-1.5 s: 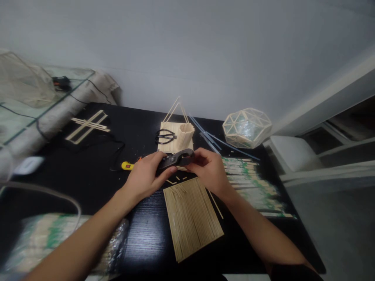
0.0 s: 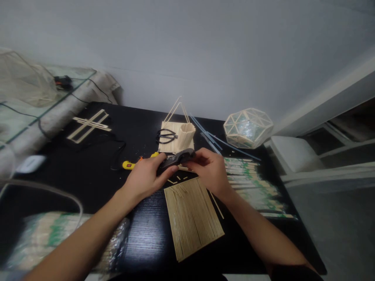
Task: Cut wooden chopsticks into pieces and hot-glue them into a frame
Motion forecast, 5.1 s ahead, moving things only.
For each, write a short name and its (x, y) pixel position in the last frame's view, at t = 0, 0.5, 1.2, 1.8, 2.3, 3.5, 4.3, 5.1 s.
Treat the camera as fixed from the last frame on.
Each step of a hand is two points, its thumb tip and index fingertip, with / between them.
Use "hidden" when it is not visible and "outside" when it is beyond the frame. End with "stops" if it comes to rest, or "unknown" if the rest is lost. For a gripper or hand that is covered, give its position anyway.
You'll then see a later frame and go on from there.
black hand cutter: (176, 158) (175, 159) (169, 145) (170, 147) (164, 150) (164, 151) (173, 157) (172, 158)
short chopstick piece: hidden hidden (173, 155) (176, 158) (177, 162) (175, 169) hidden hidden
left hand: (175, 165)/(165, 169) (174, 166)/(166, 168) (167, 152)/(168, 167) (169, 156)/(170, 168) (174, 163)/(170, 166) stops
right hand: (182, 161)/(189, 163) (183, 160)/(189, 163) (179, 164)/(177, 157) (179, 163)/(182, 159) (181, 161)/(184, 160) (175, 169)/(173, 171) (194, 185)/(185, 185) (188, 186)/(185, 189)

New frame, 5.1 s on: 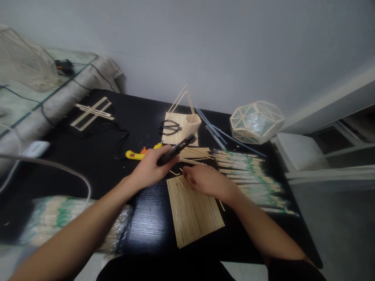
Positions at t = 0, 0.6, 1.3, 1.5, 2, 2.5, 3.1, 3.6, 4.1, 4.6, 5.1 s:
left hand: (178, 157)/(171, 163) (178, 157)/(171, 163) (180, 159)/(179, 162) (180, 159)/(179, 161) (180, 159)/(178, 162) (182, 161)/(179, 163) (181, 159)/(177, 166) (181, 159)/(177, 162) (181, 159)/(176, 164) (181, 159)/(172, 167) (180, 159)/(170, 168)
right hand: (190, 178)/(188, 181) (191, 180)/(185, 178) (181, 167)/(182, 156) (179, 169)/(180, 156) (179, 167)/(179, 156) stops

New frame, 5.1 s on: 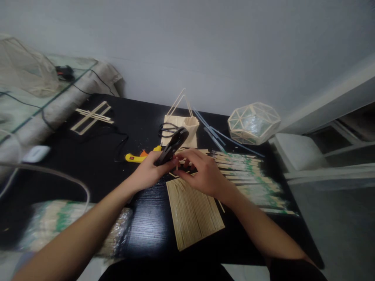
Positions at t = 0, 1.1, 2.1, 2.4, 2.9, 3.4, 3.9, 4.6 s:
short chopstick piece: (177, 161) (177, 161) (177, 161) (177, 161) (185, 183) (183, 185) stops
left hand: (178, 161)/(169, 170) (179, 160)/(177, 165) (179, 161)/(179, 164) (179, 160)/(178, 165) (175, 155)/(171, 161) (175, 155)/(171, 162) (175, 154)/(171, 160) (172, 153)/(169, 158)
right hand: (177, 170)/(175, 159) (177, 170)/(175, 159) (177, 171)/(175, 159) (177, 171)/(174, 160) (189, 185)/(184, 180) (189, 183)/(186, 177) (205, 158)/(202, 156) (205, 156)/(203, 158)

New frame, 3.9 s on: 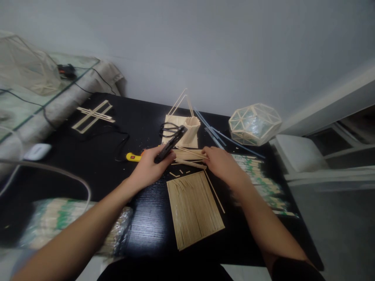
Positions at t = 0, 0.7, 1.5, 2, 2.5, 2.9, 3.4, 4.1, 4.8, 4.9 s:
long wooden chopstick: (214, 191) (214, 191) (214, 191) (214, 191) (217, 189) (218, 186) (220, 174) (193, 151) hidden hidden
right hand: (206, 159)/(203, 157) (205, 156)/(203, 158) (215, 174)/(215, 172) (218, 196)/(217, 193) (222, 194)/(218, 192) (224, 192)/(219, 189) (232, 181)/(227, 181) (206, 154)/(202, 153) (228, 159)/(226, 158) (227, 159)/(225, 159)

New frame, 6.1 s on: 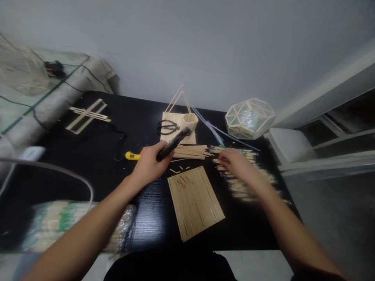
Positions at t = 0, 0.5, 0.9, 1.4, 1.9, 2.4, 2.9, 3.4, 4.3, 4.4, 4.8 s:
black hand cutter: (173, 144) (173, 144) (174, 143) (173, 144) (174, 144) (170, 141) (175, 149) (131, 122) (175, 146) stops
short chopstick piece: hidden hidden (223, 160) (221, 158) (219, 158) (195, 156) (191, 164) (234, 145) hidden hidden hidden
left hand: (172, 152)/(169, 157) (172, 151)/(168, 157) (172, 152)/(167, 158) (172, 151)/(167, 158) (172, 151)/(167, 157) (176, 150)/(174, 153) (179, 156)/(173, 162) (154, 134)/(150, 140) (174, 152)/(169, 157) (172, 152)/(168, 156) (172, 151)/(166, 157)
right hand: (221, 161)/(218, 162) (221, 162)/(217, 163) (224, 160)/(224, 162) (233, 150)/(237, 148) (218, 156)/(219, 156) (202, 161)/(197, 160) (196, 170)/(194, 175) (234, 144)/(231, 146) (196, 160)/(195, 163) (195, 160)/(195, 163) (192, 161)/(191, 164)

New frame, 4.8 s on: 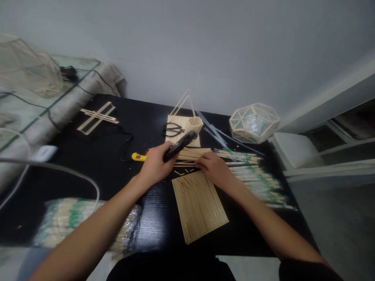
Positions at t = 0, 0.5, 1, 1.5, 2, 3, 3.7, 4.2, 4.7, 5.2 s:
black hand cutter: (179, 146) (169, 137) (182, 147) (184, 150) stops
short chopstick piece: hidden (210, 135) (198, 141) (200, 145) stops
left hand: (177, 153)/(171, 158) (173, 145)/(171, 150) (177, 154)/(176, 155) (177, 156)/(178, 154) (177, 157)/(178, 156) (174, 158)/(172, 160) (176, 159)/(174, 161) (177, 158)/(176, 160) (176, 159)/(175, 161) (174, 159)/(172, 162)
right hand: (196, 164)/(195, 167) (221, 137)/(222, 141) (196, 143)/(194, 144) (194, 147)/(195, 152) (195, 147)/(195, 153) (193, 149)/(193, 149) (193, 149)/(196, 159) (194, 148)/(198, 162) (195, 148)/(199, 162) (194, 147)/(196, 160)

